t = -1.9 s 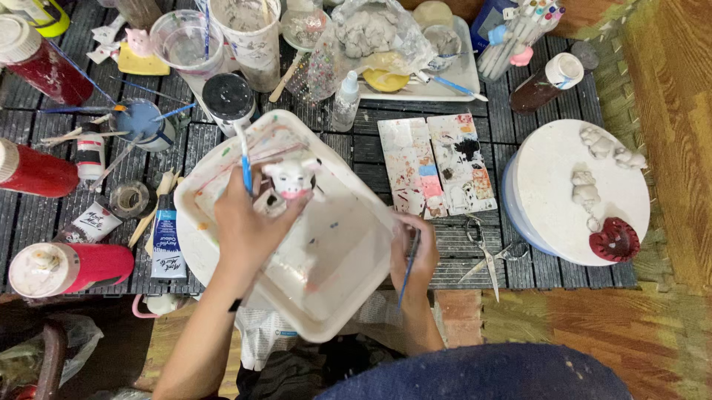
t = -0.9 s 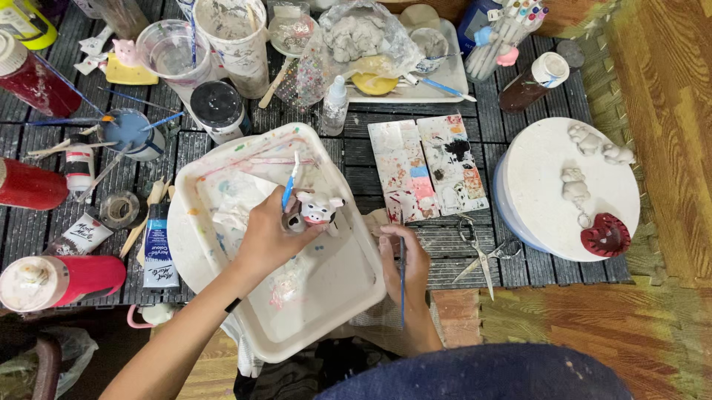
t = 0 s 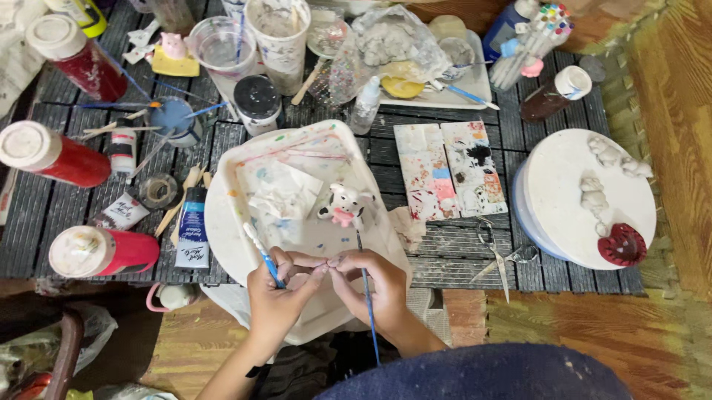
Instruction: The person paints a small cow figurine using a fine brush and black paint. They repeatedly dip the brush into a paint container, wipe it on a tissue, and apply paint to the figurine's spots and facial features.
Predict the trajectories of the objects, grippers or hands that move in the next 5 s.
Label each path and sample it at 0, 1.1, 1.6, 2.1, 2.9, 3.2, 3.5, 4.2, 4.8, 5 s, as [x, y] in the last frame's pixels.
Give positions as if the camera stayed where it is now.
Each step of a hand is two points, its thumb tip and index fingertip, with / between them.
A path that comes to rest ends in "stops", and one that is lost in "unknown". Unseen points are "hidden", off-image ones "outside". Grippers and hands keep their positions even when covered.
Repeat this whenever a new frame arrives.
light blue sculpting tool with white tip: [265, 258] [264, 275] [265, 271] [264, 270] [230, 221] [290, 182] [304, 177] [290, 178] stops
fine blue paintbrush: [367, 294] [353, 300] [348, 291] [355, 294] [372, 292] [455, 287] [469, 257] [410, 216] [182, 86] [179, 78]
left hand: [320, 269]/[285, 278] [306, 279]/[274, 289] [309, 278]/[275, 289] [310, 281]/[275, 290] [226, 237]/[218, 229] [272, 196]/[270, 181] [286, 182]/[290, 171] [262, 228]/[251, 213] [275, 256]/[262, 239] [276, 258]/[263, 238]
right hand: [333, 270]/[342, 262] [315, 279]/[323, 270] [312, 272]/[327, 267] [318, 281]/[331, 272] [350, 275]/[342, 263] [440, 258]/[433, 255] [467, 230]/[454, 239] [395, 215]/[389, 203] [177, 100]/[183, 94] [173, 82]/[181, 81]

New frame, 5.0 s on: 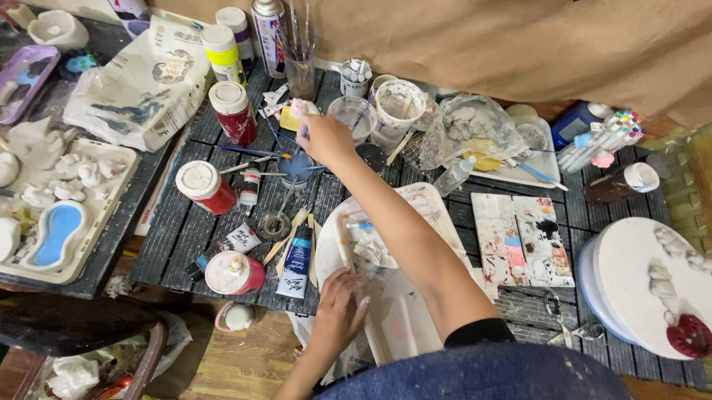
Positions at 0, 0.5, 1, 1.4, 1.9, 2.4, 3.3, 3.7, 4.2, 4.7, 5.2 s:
fine blue paintbrush: [306, 136] [319, 152] [333, 171] stops
dark blue flat brush with orange bristles: [254, 151] [254, 151] [279, 157] [233, 150] [346, 190] [534, 257] [553, 308] [561, 315] [563, 323] [530, 263] [508, 199]
left hand: [367, 300]/[361, 280] [360, 290]/[357, 274] [275, 159]/[280, 155] [277, 149]/[276, 150] [302, 128]/[296, 136] [489, 271]/[496, 254] [493, 294]/[496, 286] [495, 283]/[496, 277] [497, 290]/[504, 281] [481, 270]/[490, 259] [414, 271]/[414, 255]
right hand: [302, 138]/[307, 138] [312, 153]/[314, 147] [476, 190]/[471, 184] [543, 274]/[538, 266] [523, 272]/[516, 264] [529, 248]/[510, 255] [538, 302]/[520, 305] [539, 308]/[524, 306] [537, 313]/[525, 309] [518, 258]/[525, 255] [489, 202]/[501, 204]

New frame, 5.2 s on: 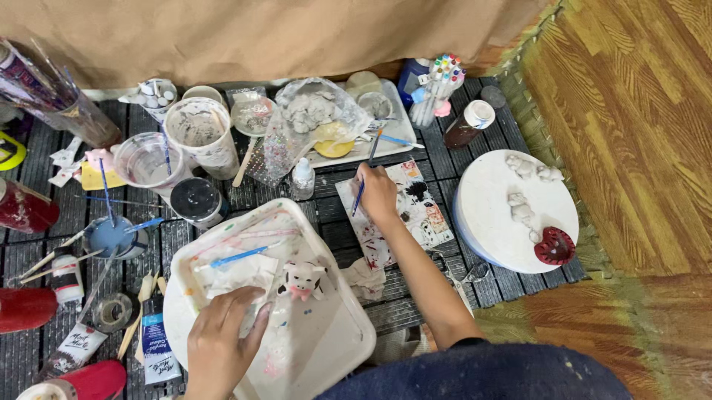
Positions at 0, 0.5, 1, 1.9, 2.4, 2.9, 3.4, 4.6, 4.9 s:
small cow figurine: [301, 280] [301, 280] [301, 280] [301, 280] [301, 280] [299, 287] [261, 339] [279, 315] [289, 310]
dark blue flat brush with orange bristles: [366, 172] [364, 175] [396, 219] [421, 333] [422, 359] [458, 334] [460, 323] [343, 314] [350, 308]
left hand: [266, 309]/[256, 293] [247, 310]/[233, 296] [229, 321]/[212, 312] [204, 399]/[200, 387] [297, 325]/[271, 289] [309, 302]/[294, 266] [239, 315]/[282, 314] [279, 335]/[263, 294] [282, 328]/[273, 292]
right hand: [352, 182]/[362, 180] [355, 179]/[360, 176] [360, 206]/[381, 207] [389, 341]/[414, 342] [393, 356]/[401, 360] [424, 335]/[446, 347] [423, 326]/[440, 338] [310, 320]/[332, 317] [314, 320]/[338, 314]

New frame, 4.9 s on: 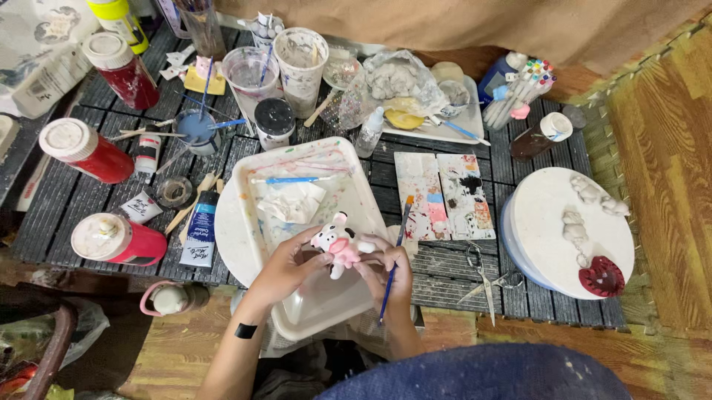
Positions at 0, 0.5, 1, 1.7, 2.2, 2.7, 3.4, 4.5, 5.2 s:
small cow figurine: [339, 246] [340, 250] [339, 250] [356, 223] [353, 223] [351, 230] [355, 244] [311, 236] [349, 258]
dark blue flat brush with orange bristles: [395, 261] [394, 259] [391, 262] [407, 262] [418, 263] [391, 232] [391, 237] [400, 266] [392, 266]
left hand: [328, 260]/[327, 228] [327, 259]/[333, 237] [344, 276]/[335, 228] [352, 246]/[356, 202] [303, 251]/[292, 224] [314, 261]/[303, 224] [320, 252]/[330, 228] [275, 224]/[313, 220] [333, 252]/[343, 227]
right hand: [358, 263]/[383, 264] [360, 265]/[382, 266] [354, 270]/[380, 268] [381, 263]/[394, 269] [388, 262]/[405, 268] [352, 244]/[373, 214] [351, 258]/[379, 231] [370, 271]/[388, 269] [363, 271]/[381, 234]

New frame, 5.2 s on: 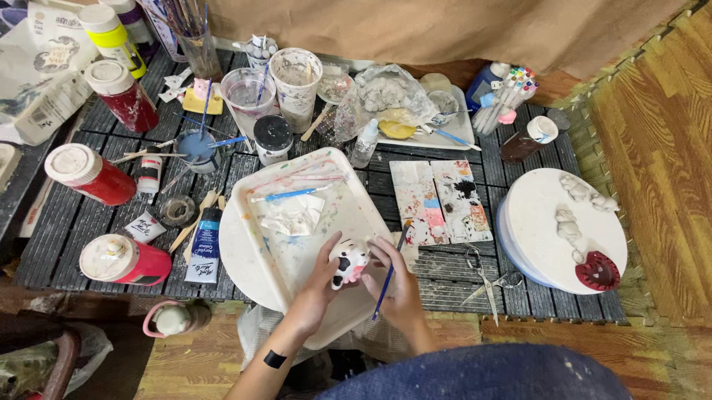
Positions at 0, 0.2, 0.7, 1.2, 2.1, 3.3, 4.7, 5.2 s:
small cow figurine: [348, 264] [347, 264] [347, 256] [354, 259] [362, 243] [338, 255] stops
dark blue flat brush with orange bristles: [390, 270] [389, 268] [389, 263] [391, 255] [391, 240] [423, 270] [448, 254] [452, 250]
left hand: [333, 259]/[341, 235] [337, 266]/[329, 235] [352, 277]/[317, 235] [359, 284]/[318, 231] [317, 268]/[299, 239] [288, 141]/[260, 130] [242, 64]/[245, 64] [262, 98]/[254, 106]
right hand: [362, 277]/[378, 239] [357, 275]/[382, 235] [358, 279]/[370, 237] [362, 280]/[370, 235] [352, 257]/[375, 223] [393, 268]/[407, 270] [432, 255]/[424, 253] [431, 253]/[426, 250]

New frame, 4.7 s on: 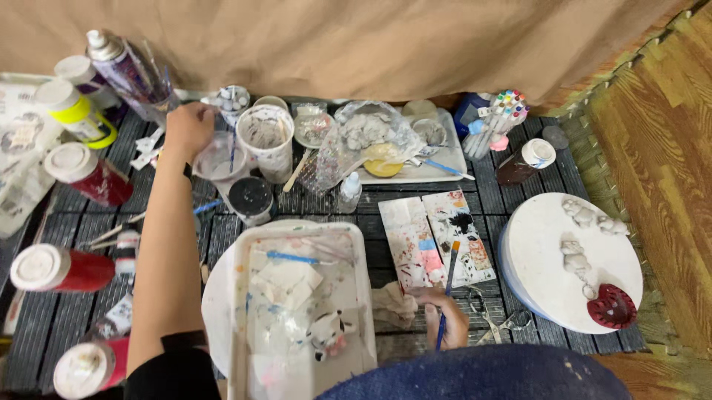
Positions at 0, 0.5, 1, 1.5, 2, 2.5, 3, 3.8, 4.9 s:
dark blue flat brush with orange bristles: [446, 298] [450, 292] [444, 291] [440, 303] [360, 295] [356, 317] [425, 274] [359, 213] [499, 364]
paint tube with red band and black cap: hidden hidden hidden [200, 86] [292, 305] [296, 361] [360, 251] [342, 191] hidden
small white paint tube with red band: [125, 253] [125, 253] [125, 253] [125, 253] [125, 253] [125, 253] [104, 244] hidden [464, 370]
left hand: [210, 111]/[214, 109] [239, 137]/[232, 145] [243, 139]/[233, 139] [179, 94]/[170, 86] [280, 337]/[258, 326] [287, 394]/[268, 362] [123, 258]/[107, 258] [112, 305]/[109, 309] [443, 390]/[441, 350]
right hand: [429, 300]/[421, 298] [428, 297]/[422, 295] [424, 294]/[417, 292] [420, 299]/[414, 297] [340, 300]/[332, 276] [330, 337]/[331, 321] [388, 268]/[402, 251] [332, 222]/[337, 204] [471, 347]/[482, 363]

